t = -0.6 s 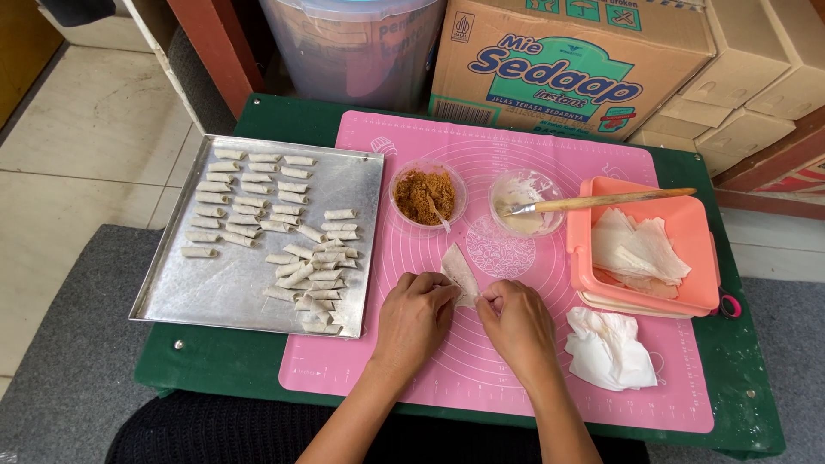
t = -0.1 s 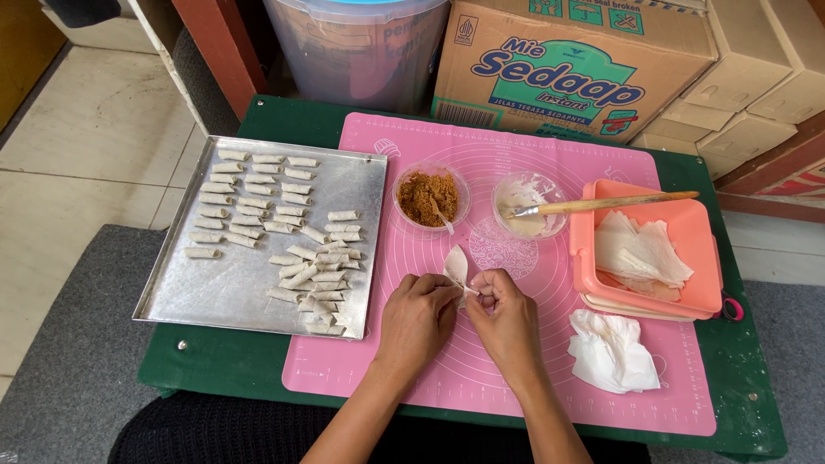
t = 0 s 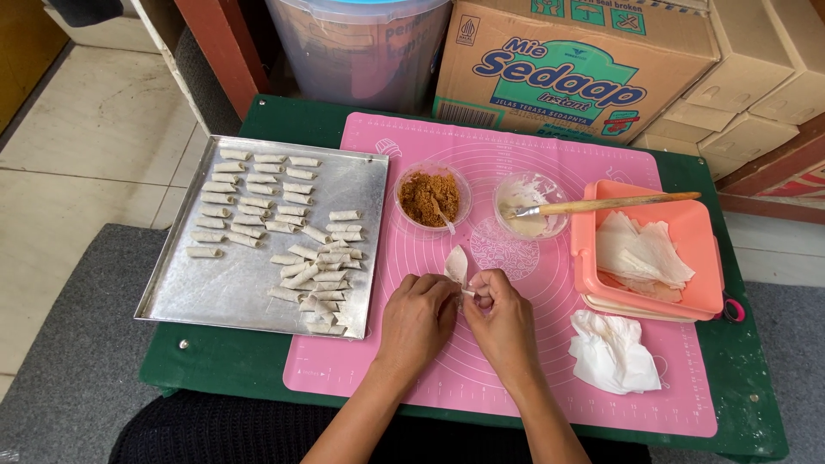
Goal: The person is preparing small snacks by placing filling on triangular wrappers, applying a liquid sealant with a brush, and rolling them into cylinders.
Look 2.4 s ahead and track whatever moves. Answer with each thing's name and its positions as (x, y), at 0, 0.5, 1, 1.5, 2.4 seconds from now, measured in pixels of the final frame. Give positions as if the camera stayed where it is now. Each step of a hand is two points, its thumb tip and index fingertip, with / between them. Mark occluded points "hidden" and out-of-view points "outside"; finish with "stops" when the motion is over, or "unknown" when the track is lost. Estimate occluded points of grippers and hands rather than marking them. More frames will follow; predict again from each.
left hand: (451, 301)/(457, 291) (450, 305)/(454, 297) (446, 308)/(455, 298) (440, 306)/(443, 305) (448, 295)/(444, 292)

